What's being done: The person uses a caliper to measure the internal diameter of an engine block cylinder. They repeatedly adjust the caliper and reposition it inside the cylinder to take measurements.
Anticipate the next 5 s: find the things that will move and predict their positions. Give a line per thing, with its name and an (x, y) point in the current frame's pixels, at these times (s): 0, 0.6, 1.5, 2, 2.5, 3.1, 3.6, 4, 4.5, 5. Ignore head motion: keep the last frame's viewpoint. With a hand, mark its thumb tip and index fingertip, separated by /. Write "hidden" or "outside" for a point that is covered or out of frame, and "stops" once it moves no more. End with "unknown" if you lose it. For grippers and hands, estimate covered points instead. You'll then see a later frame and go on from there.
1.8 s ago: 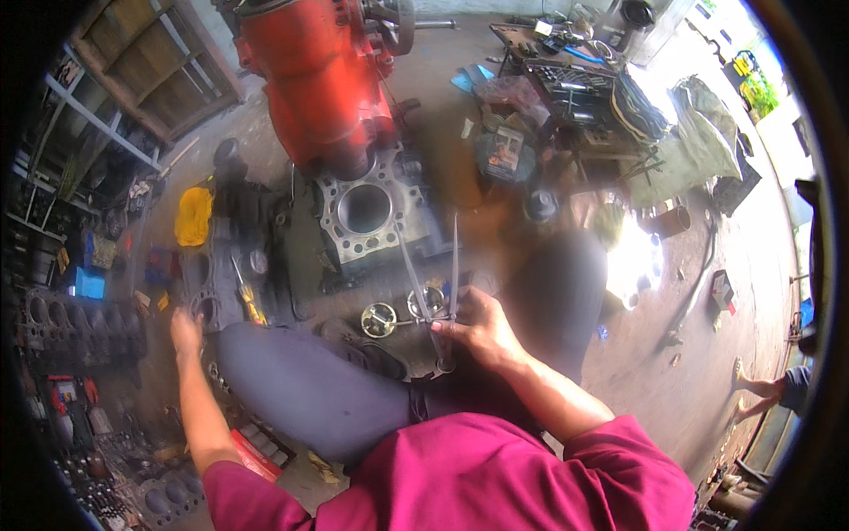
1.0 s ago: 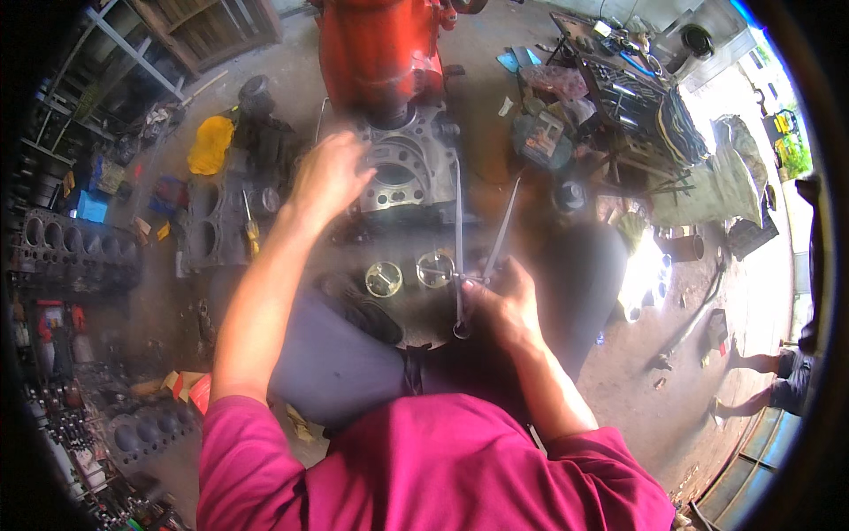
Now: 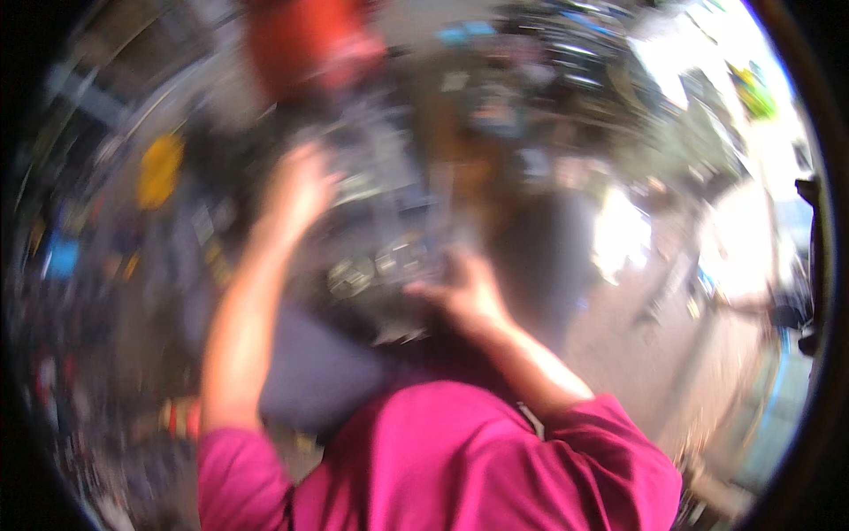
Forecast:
steel spring caliper: (427, 263) (386, 240) (392, 237) (379, 288) (382, 288) (379, 281) stops
large C-frame micrometer: (356, 157) (330, 163) stops
left hand: (333, 178)/(321, 156) (301, 177)/(288, 155) (277, 175)/(272, 169) (371, 303)/(364, 306) (372, 307)/(368, 323) (376, 301)/(373, 316) stops
right hand: (409, 291)/(421, 264) (381, 296)/(394, 265) (384, 289)/(409, 259) (384, 321)/(387, 296) (383, 314)/(390, 293) (383, 310)/(387, 287) stops

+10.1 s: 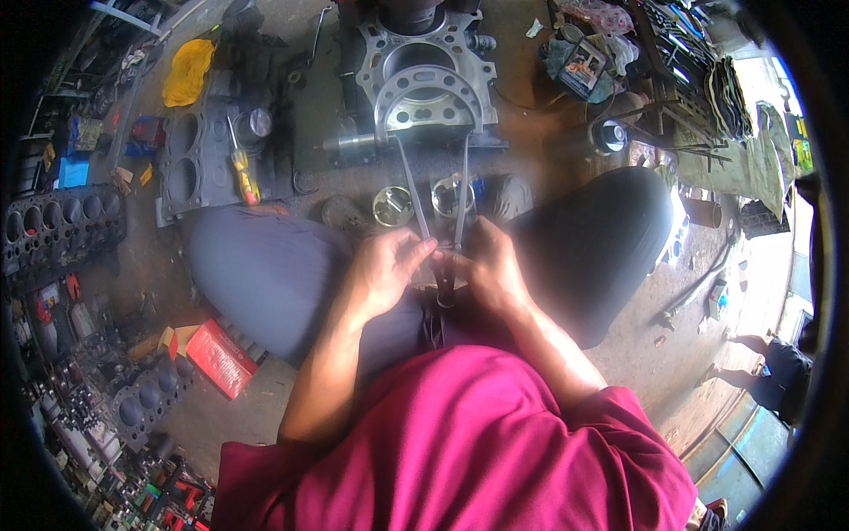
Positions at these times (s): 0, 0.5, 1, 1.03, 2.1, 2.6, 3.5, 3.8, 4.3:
steel spring caliper: (442, 223) (445, 221) (444, 221) (444, 221) (444, 221) (446, 221) (468, 218) (464, 218) (461, 219)
left hand: (432, 244)/(419, 256) (434, 245)/(422, 256) (434, 244)/(427, 256) (434, 244)/(427, 256) (435, 243)/(423, 255) (435, 244)/(424, 255) (398, 97)/(376, 75) (401, 99)/(382, 77) (402, 98)/(383, 76)
right hand: (438, 255)/(449, 233) (440, 254)/(451, 232) (440, 257)/(450, 233) (440, 257)/(450, 233) (442, 256)/(449, 234) (442, 253)/(453, 232) (458, 248)/(471, 227) (454, 249)/(468, 229) (453, 250)/(463, 229)

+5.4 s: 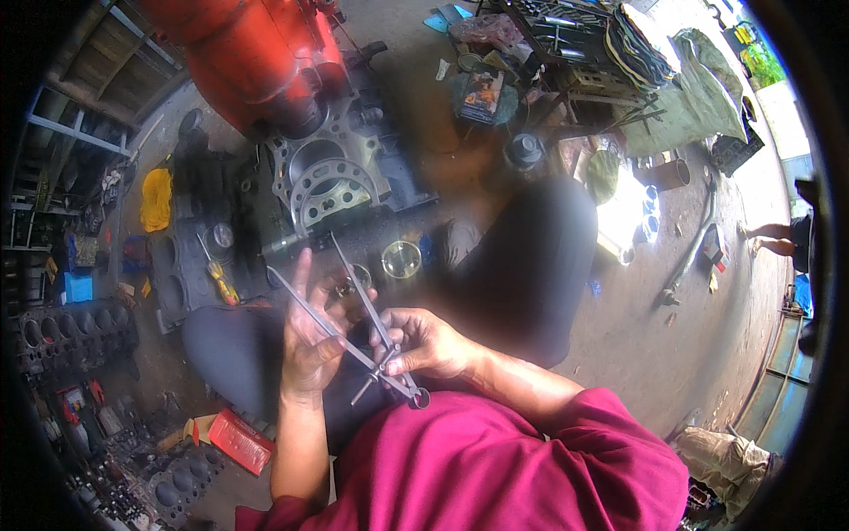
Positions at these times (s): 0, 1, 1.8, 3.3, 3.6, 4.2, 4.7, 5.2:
steel spring caliper: (361, 335) (356, 347) (353, 358) (382, 290) (380, 290) stops
left hand: (339, 342)/(309, 251) (226, 290)/(267, 239) (293, 278)/(304, 275) (379, 311)/(380, 322) (375, 308)/(380, 318) (374, 308)/(374, 319) stops
right hand: (387, 374)/(373, 343) (385, 384)/(367, 357) (388, 391)/(369, 366) (385, 318)/(392, 298) (381, 317)/(388, 294) stops

